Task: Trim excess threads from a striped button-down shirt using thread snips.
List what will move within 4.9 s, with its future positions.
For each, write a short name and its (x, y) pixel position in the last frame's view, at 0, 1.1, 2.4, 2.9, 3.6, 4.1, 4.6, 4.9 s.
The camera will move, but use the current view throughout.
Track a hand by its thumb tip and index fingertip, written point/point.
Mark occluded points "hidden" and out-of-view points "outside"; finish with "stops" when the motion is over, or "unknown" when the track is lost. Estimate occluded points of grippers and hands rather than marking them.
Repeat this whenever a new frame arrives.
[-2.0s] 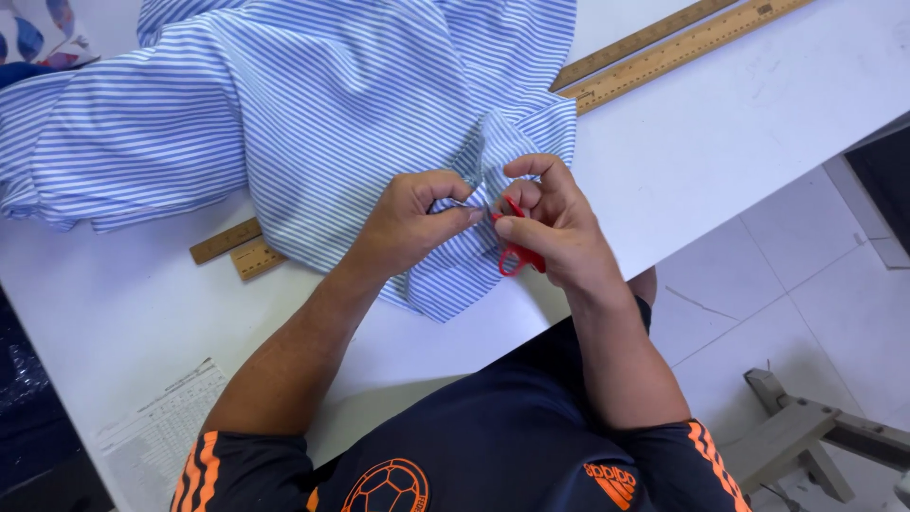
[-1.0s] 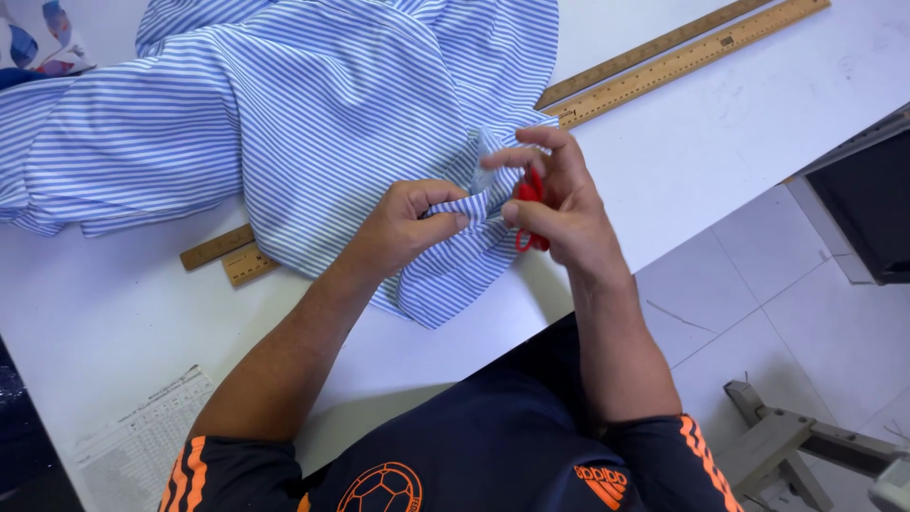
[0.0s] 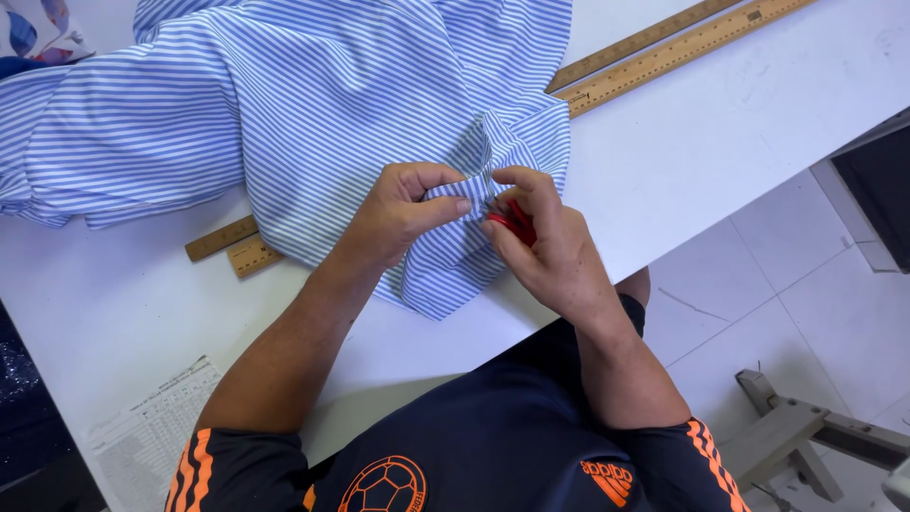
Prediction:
red thread snips: (513, 222) (506, 218) (517, 230) (565, 190) (548, 184) (516, 228) stops
left hand: (471, 204)/(483, 192) (470, 204)/(483, 194) (476, 212)/(476, 210) (475, 214)/(489, 206) (472, 219)/(483, 213) (467, 214)/(485, 207) (469, 216)/(489, 208) (472, 219)/(483, 217)
right hand: (489, 226)/(496, 173) (483, 222)/(502, 167) (502, 219)/(506, 172) (522, 200)/(540, 118) (515, 183)/(536, 122) (504, 234)/(503, 183) (501, 234)/(503, 180) (499, 233)/(510, 176)

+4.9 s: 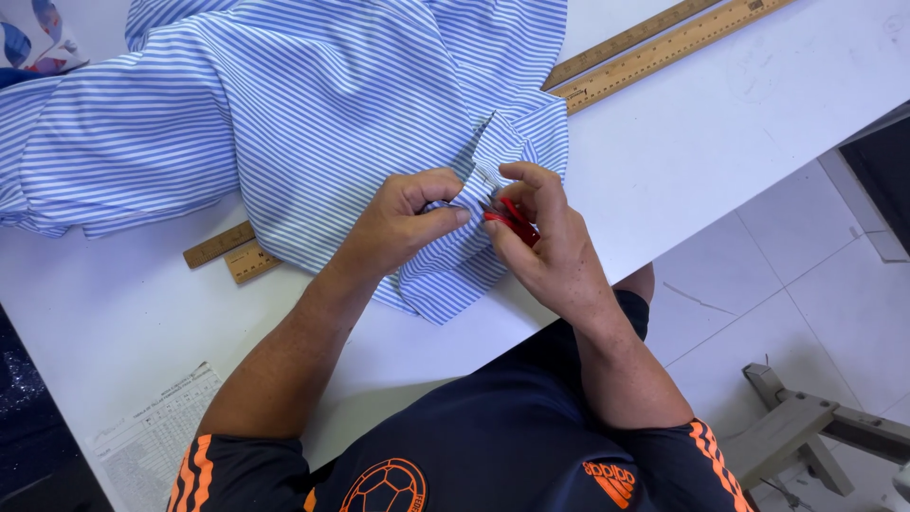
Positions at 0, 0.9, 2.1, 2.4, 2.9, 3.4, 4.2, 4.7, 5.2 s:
red thread snips: (513, 222) (508, 234) (520, 237) (572, 202) (542, 195) (543, 199) (511, 225) stops
left hand: (466, 215)/(478, 213) (469, 216)/(457, 230) (471, 214)/(460, 226) (475, 217)/(474, 229) (472, 227)/(479, 232) (470, 215)/(477, 225) (465, 203)/(473, 216) (463, 199)/(478, 207) (472, 199)/(485, 207)
right hand: (495, 229)/(503, 170) (492, 220)/(509, 156) (513, 229)/(506, 161) (547, 211)/(559, 118) (507, 209)/(494, 117) (512, 207)/(517, 142) (495, 231)/(500, 180) (494, 226)/(503, 173) (499, 214)/(509, 162)

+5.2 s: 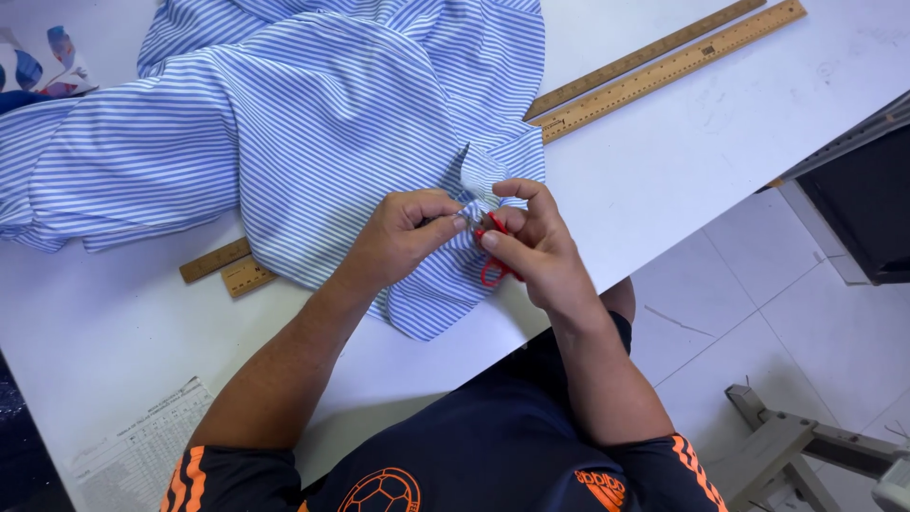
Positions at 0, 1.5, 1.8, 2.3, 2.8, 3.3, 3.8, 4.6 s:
red thread snips: (495, 245) (507, 249) (537, 231) (522, 208) (518, 208) (499, 240) (490, 240) (487, 238)
left hand: (461, 220)/(473, 227) (464, 225)/(474, 232) (462, 232)/(474, 234) (447, 230)/(464, 231) (445, 223)/(457, 229) (430, 210)/(451, 213) (437, 211)/(461, 212) (443, 211)/(466, 213)
right hand: (486, 235)/(495, 187) (502, 241)/(500, 193) (522, 237)/(520, 171) (494, 220)/(480, 145) (486, 210)/(489, 156) (480, 243)/(482, 209) (474, 244)/(477, 203) (470, 243)/(485, 190)

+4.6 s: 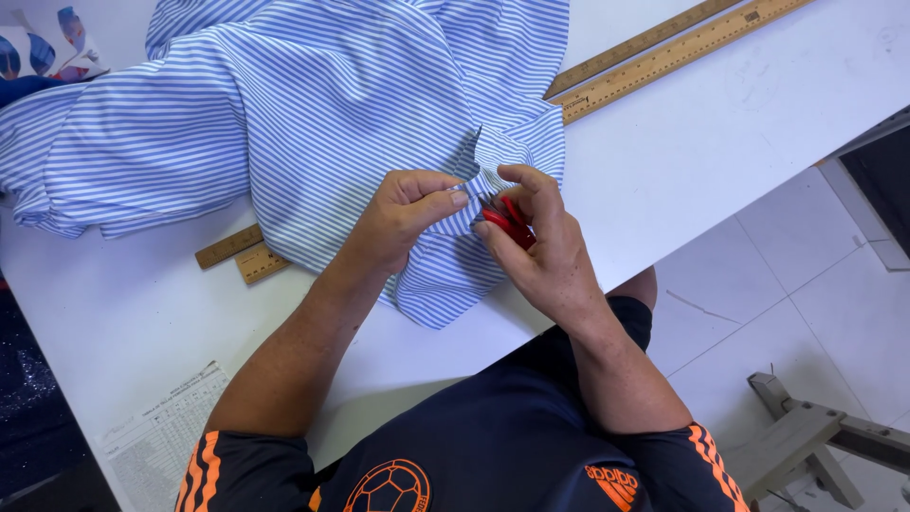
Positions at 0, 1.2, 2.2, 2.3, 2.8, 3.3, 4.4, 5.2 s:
blue and white striped shirt: (348, 138) (350, 138) (350, 142) (351, 143) (351, 143) (347, 147) (374, 138) (366, 144)
red thread snips: (505, 220) (501, 218) (508, 249) (515, 248) (515, 244) (533, 233) (542, 147) (570, 202)
left hand: (460, 193)/(484, 195) (472, 202)/(489, 205) (464, 183)/(474, 199) (463, 183)/(473, 201) (464, 182)/(473, 203) (461, 182)/(468, 199) (477, 208)/(493, 201) (480, 220)/(489, 219)
right hand: (488, 227)/(504, 170) (492, 224)/(507, 168) (473, 221)/(474, 216) (481, 214)/(477, 215) (491, 214)/(485, 219) (500, 225)/(499, 240) (540, 158)/(498, 127) (532, 196)/(533, 190)

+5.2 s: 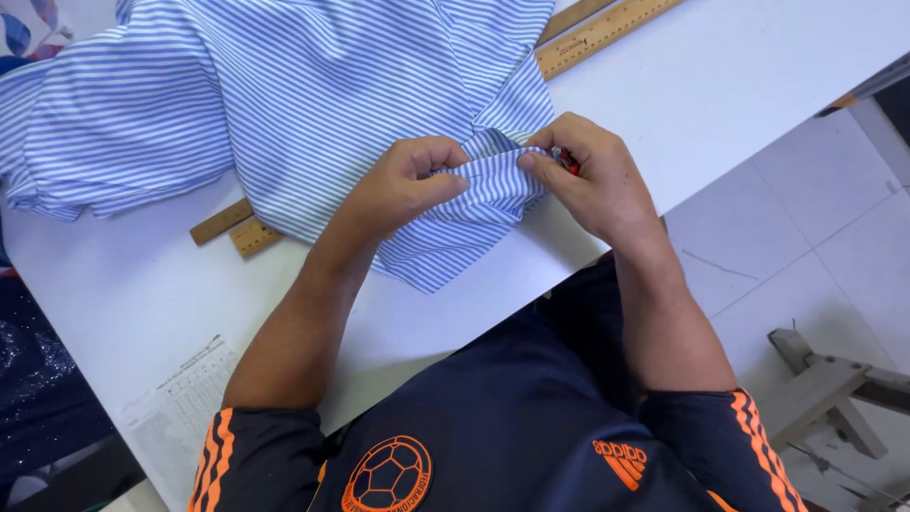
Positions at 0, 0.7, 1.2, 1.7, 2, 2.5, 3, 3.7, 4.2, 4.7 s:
blue and white striped shirt: (334, 107) (320, 103) (315, 103) (315, 105) (311, 108) (311, 108) (312, 107) (311, 108) (314, 114) (311, 116)
red thread snips: (566, 161) (554, 170) (514, 197) (507, 199) (506, 201) (506, 202) (506, 202) (504, 205) (517, 220) (505, 210)
right hand: (524, 155)/(525, 149) (529, 172)/(539, 136) (493, 198)/(496, 174) (490, 205)/(496, 176) (487, 208)/(499, 174) (488, 209)/(500, 174) (489, 211)/(500, 172) (485, 210)/(496, 171) (503, 205)/(503, 160) (489, 209)/(492, 170)

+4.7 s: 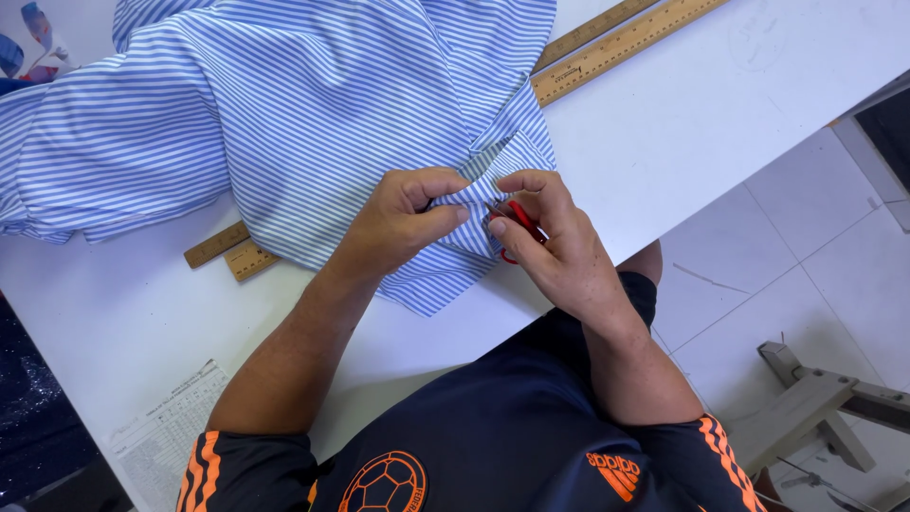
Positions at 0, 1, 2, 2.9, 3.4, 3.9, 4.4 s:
red thread snips: (513, 225) (511, 225) (527, 232) (516, 226) (516, 227) (520, 249) (532, 189)
left hand: (467, 210)/(494, 198) (473, 213)/(493, 202) (476, 216)/(487, 217) (468, 215)/(495, 201) (467, 216)/(479, 214) (475, 218)/(473, 227) (471, 224)/(486, 220)
right hand: (498, 224)/(501, 187) (494, 227)/(502, 185) (511, 221)/(519, 172) (498, 223)/(507, 178) (499, 226)/(508, 180) (501, 227)/(501, 178) (502, 207)/(512, 126)

